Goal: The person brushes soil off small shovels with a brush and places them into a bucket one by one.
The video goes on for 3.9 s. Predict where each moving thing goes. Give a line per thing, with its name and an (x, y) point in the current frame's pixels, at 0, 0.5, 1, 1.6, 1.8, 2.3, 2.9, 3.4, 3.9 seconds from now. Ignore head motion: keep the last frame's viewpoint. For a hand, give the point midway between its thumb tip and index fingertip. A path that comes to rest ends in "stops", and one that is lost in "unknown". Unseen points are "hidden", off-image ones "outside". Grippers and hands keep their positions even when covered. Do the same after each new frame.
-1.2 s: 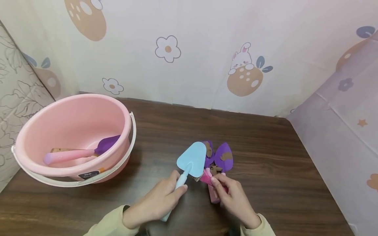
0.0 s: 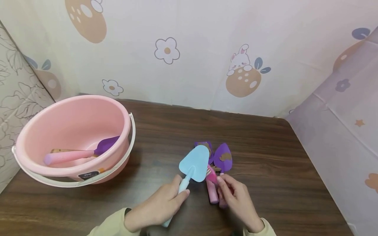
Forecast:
light blue shovel: (188, 177) (187, 180) (176, 167) (163, 154) (155, 148) (134, 135) (91, 128) (87, 131) (92, 135)
pink scrub brush: (212, 176) (224, 167) (224, 169) (222, 171) stops
left hand: (193, 192) (189, 196) (179, 184) (167, 171) (160, 165) (139, 152) (90, 144) (82, 145) (87, 144)
right hand: (225, 184) (236, 177) (237, 180) stops

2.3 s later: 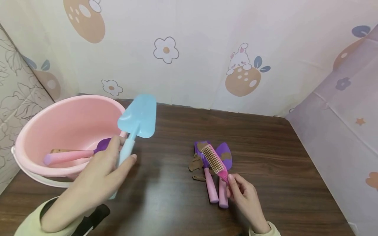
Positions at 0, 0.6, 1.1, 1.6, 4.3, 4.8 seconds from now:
light blue shovel: (132, 137) (89, 130) (85, 133) (90, 137) (91, 158) (91, 158)
left hand: (138, 153) (88, 146) (81, 147) (86, 146) (95, 134) (124, 146)

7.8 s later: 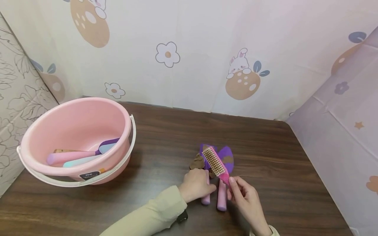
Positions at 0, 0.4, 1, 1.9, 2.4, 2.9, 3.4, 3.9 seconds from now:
pink scrub brush: (223, 174) (224, 173) (224, 173) (221, 173) (220, 172) (212, 177) (212, 172) (228, 155)
purple square shovel with pink handle: (207, 172) (204, 173) (197, 172) (183, 167) (184, 171) (187, 174) (186, 176) (191, 183)
left hand: (216, 189) (210, 193) (199, 192) (189, 186) (191, 189) (192, 192) (192, 195) (195, 200)
right hand: (235, 183) (236, 184) (237, 184) (234, 183) (233, 183) (225, 185) (224, 180) (240, 166)

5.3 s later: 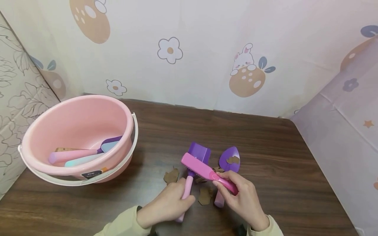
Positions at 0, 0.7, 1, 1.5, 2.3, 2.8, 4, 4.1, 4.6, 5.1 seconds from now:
pink scrub brush: (210, 174) (237, 155) (229, 164) (218, 174) (230, 163) (217, 175) (226, 163) (225, 163) (228, 164) (225, 167)
purple square shovel with pink handle: (190, 177) (187, 178) (189, 175) (190, 168) (195, 187) (193, 175) (195, 187) (195, 187) (177, 165) (149, 147)
left hand: (196, 197) (192, 201) (195, 194) (198, 188) (200, 207) (200, 196) (199, 209) (199, 208) (185, 186) (159, 165)
right hand: (221, 183) (247, 165) (241, 172) (229, 182) (242, 175) (231, 184) (236, 175) (236, 174) (239, 174) (237, 178)

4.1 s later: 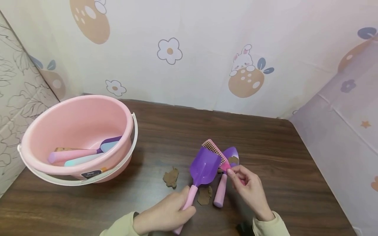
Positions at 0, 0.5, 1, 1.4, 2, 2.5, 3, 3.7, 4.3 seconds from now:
pink scrub brush: (224, 163) (227, 164) (224, 167) (224, 169) stops
purple square shovel with pink handle: (194, 187) (176, 165) (149, 147) (129, 136) (101, 130) (89, 133) (83, 137) (84, 136) hidden
left hand: (198, 208) (184, 186) (159, 165) (137, 153) (106, 146) (93, 146) (85, 149) (84, 144) unknown
right hand: (235, 174) (238, 174) (236, 178) (236, 179) stops

